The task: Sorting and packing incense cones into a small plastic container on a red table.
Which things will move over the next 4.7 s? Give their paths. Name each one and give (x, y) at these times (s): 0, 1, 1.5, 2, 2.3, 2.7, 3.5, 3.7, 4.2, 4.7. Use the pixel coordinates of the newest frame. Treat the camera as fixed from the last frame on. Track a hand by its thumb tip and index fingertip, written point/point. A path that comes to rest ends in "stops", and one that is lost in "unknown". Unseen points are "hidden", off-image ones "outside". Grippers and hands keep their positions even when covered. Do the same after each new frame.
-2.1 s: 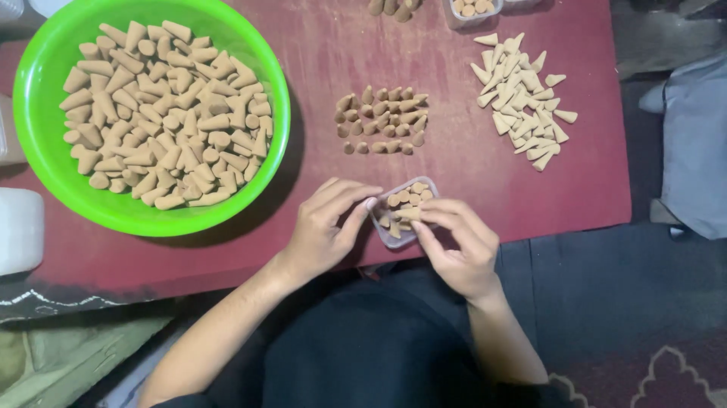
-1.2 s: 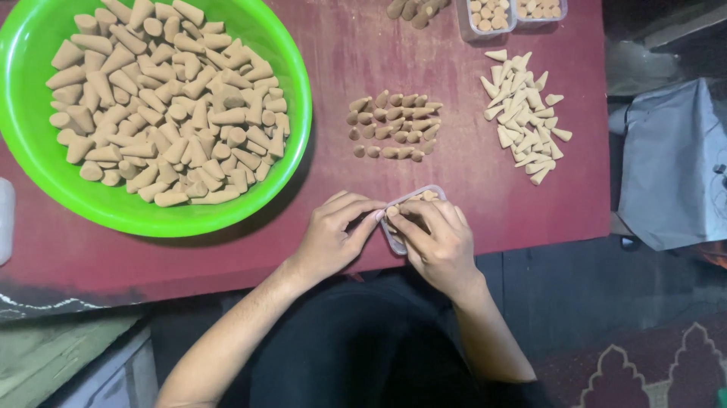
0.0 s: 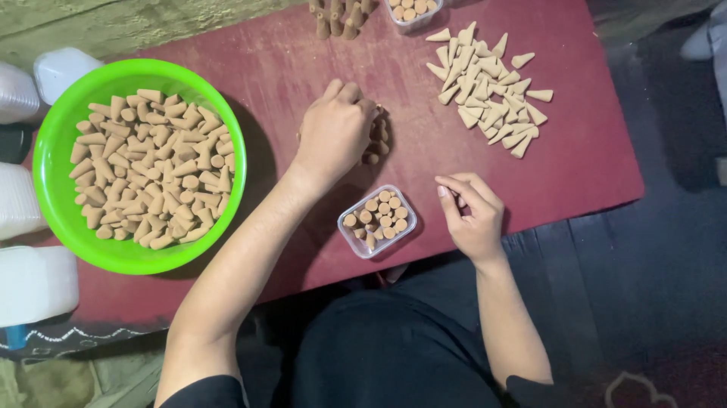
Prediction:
tan incense cone: hidden (418, 205) (380, 221) (376, 224) (379, 226) (381, 230) (386, 233) stops
left hand: (371, 114)/(364, 115) (360, 220)/(354, 194) (351, 209)/(356, 197) (352, 211)/(356, 199) (352, 211)/(355, 199) (338, 217)/(338, 199) (355, 231)/(351, 226) (361, 228)/(354, 225) (361, 220)/(365, 217) (363, 217)/(362, 211)
right hand: (441, 186)/(435, 180) (411, 212)/(415, 199) (371, 226)/(371, 220) (365, 229)/(364, 227) (366, 236)/(361, 235) (366, 238)/(361, 237) (423, 221)/(413, 222) (430, 223)/(420, 225) (424, 233)/(415, 232) (361, 231)/(368, 223)

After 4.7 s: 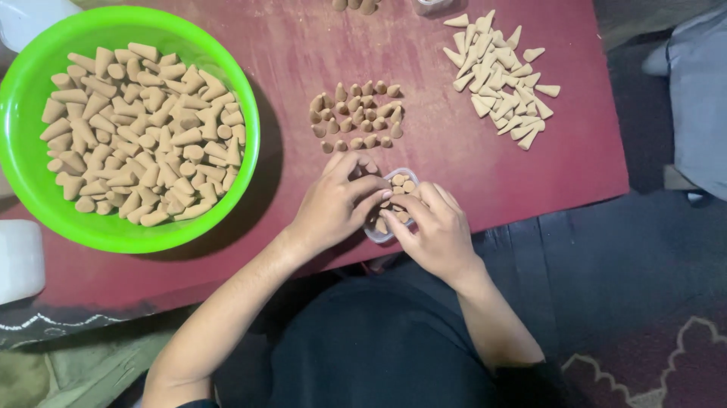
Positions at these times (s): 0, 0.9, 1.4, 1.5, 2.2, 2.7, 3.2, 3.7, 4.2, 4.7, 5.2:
tan incense cone: (396, 130) (396, 130) (396, 130) (396, 130) (396, 130) (396, 130) (396, 130) (396, 130) (396, 130) (402, 130) (418, 158)
left hand: (386, 196)/(386, 190) (372, 210)/(370, 198) (370, 206)/(374, 194) (372, 207)/(374, 194) (349, 195)/(346, 176) (318, 198)/(317, 185) (313, 198)/(312, 187) (314, 197)/(312, 186) (329, 183)/(328, 176) (406, 126)/(394, 121) (396, 159)/(405, 155)
right hand: (387, 210)/(394, 202) (381, 202)/(385, 194) (387, 196)/(382, 188) (386, 194)/(381, 188) (442, 191)/(427, 178) (379, 226)/(381, 221) (391, 223)/(391, 225) (384, 233)/(385, 220) (451, 174)/(449, 169) (462, 173)/(457, 169) (460, 188)/(461, 177)

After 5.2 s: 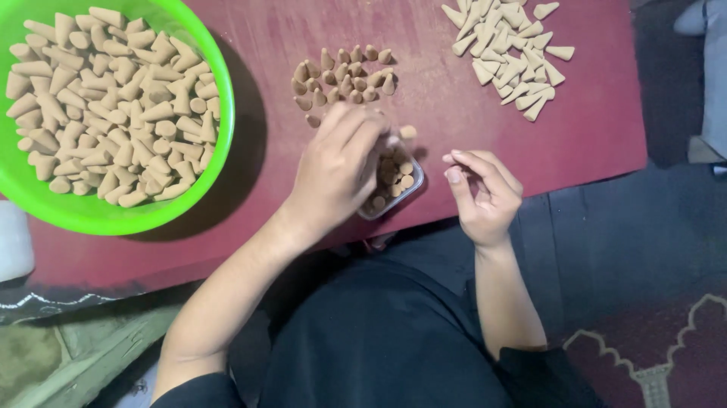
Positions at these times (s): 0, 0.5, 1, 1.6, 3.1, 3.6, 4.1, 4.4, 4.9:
tan incense cone: (406, 134) (393, 189) (360, 193) (352, 192) stops
tan incense cone: (326, 119) (326, 119) (326, 119) (326, 119) (382, 195) (370, 204) (362, 203) stops
left hand: (378, 136)/(387, 131) (362, 197)/(362, 197) (300, 186)/(303, 179) (300, 186)/(301, 177) (360, 196)/(364, 190) (316, 196)/(314, 181) (281, 187)/(275, 168) (282, 174)/(277, 156) (308, 121)/(304, 113)
right hand: (451, 167)/(453, 155) (404, 190)/(413, 181) (352, 197)/(354, 196) (345, 198)/(335, 199) (403, 200)/(408, 175) (366, 209)/(366, 204) (347, 215)/(339, 207) (365, 222)/(362, 206) (443, 168)/(438, 165)

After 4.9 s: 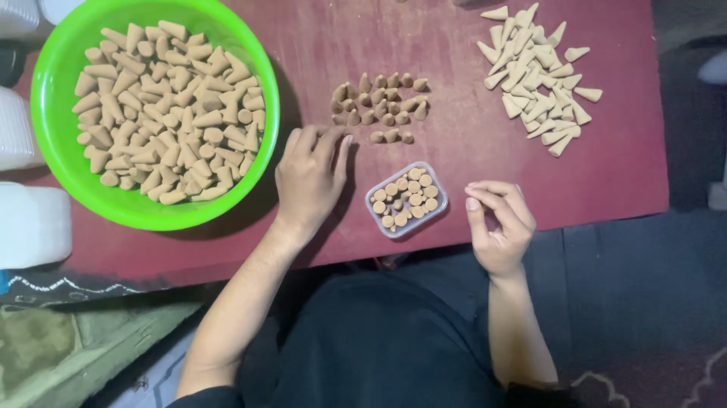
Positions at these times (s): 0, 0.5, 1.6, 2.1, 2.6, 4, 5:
tan incense cone: (348, 135) (400, 214) (411, 222) hidden hidden hidden (416, 213)
left hand: (346, 140)/(344, 132) (390, 220)/(391, 220) (330, 210)/(329, 202) (329, 217)/(328, 208) (331, 223)/(330, 214) (338, 216)/(338, 204) (373, 116)/(373, 114)
right hand: (470, 194)/(466, 191) (416, 220)/(424, 199) (410, 240)/(408, 238) (381, 238)/(374, 240) (382, 238)/(376, 241) (410, 221)/(382, 221) (473, 172)/(462, 165)

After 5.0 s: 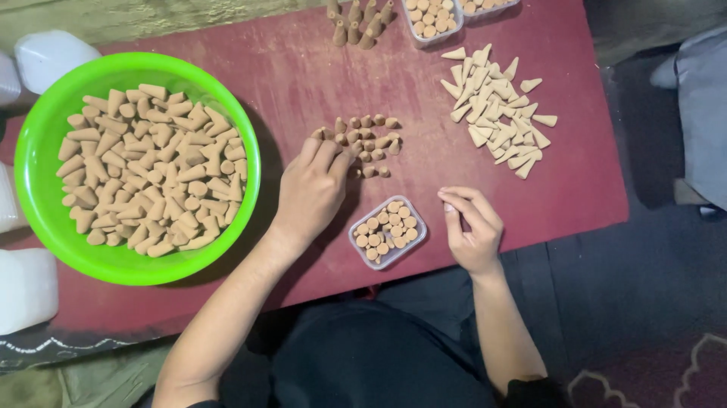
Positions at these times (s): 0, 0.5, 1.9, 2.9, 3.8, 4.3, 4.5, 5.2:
tan incense cone: (346, 152) (380, 239) (386, 243) (385, 241) (382, 240) hidden hidden hidden
left hand: (352, 157)/(352, 155) (357, 239)/(361, 238) (362, 269)/(375, 259) (368, 269)/(378, 259) (368, 270)/(379, 257) (369, 268)/(380, 259) (369, 267)/(381, 261) (377, 272)/(385, 261)
right hand: (449, 201)/(438, 195) (379, 247)/(382, 230) (398, 247)/(382, 250) (389, 240)/(373, 232) (380, 240)/(375, 218) (386, 238)/(381, 232) (387, 237)/(378, 218) (410, 154)/(406, 135)

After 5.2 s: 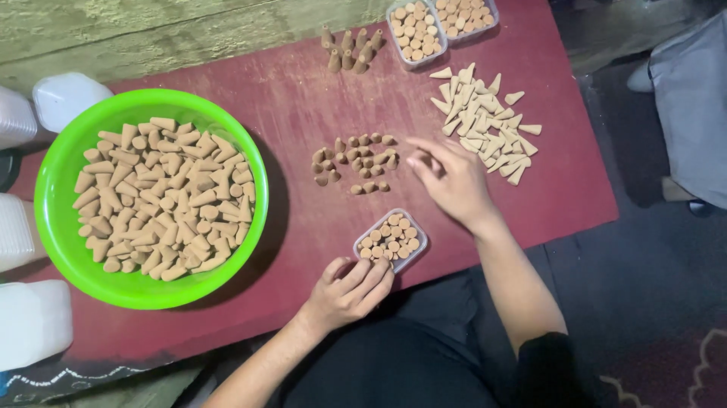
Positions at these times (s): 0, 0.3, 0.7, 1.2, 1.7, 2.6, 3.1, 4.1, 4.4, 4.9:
tan incense cone: (389, 141) (391, 141) (432, 213) (401, 249) (406, 251) (401, 251) (401, 251) hidden hidden hidden
left hand: (386, 282)/(392, 271) (381, 279)/(389, 267) (384, 277)/(392, 266) (387, 278)/(392, 271) (382, 275)/(393, 266) (383, 274)/(391, 268) (382, 272)/(391, 266) (380, 272)/(388, 268) (379, 274)/(387, 270) (372, 246)/(372, 231)
right hand: (409, 169)/(405, 152) (391, 146)/(386, 138) (431, 213)/(423, 208) (406, 261)/(400, 253) (408, 253)/(415, 244) (404, 256)/(403, 251) (414, 255)/(407, 254) (392, 244)/(385, 243) (400, 244)/(385, 244) (450, 213)/(436, 209)

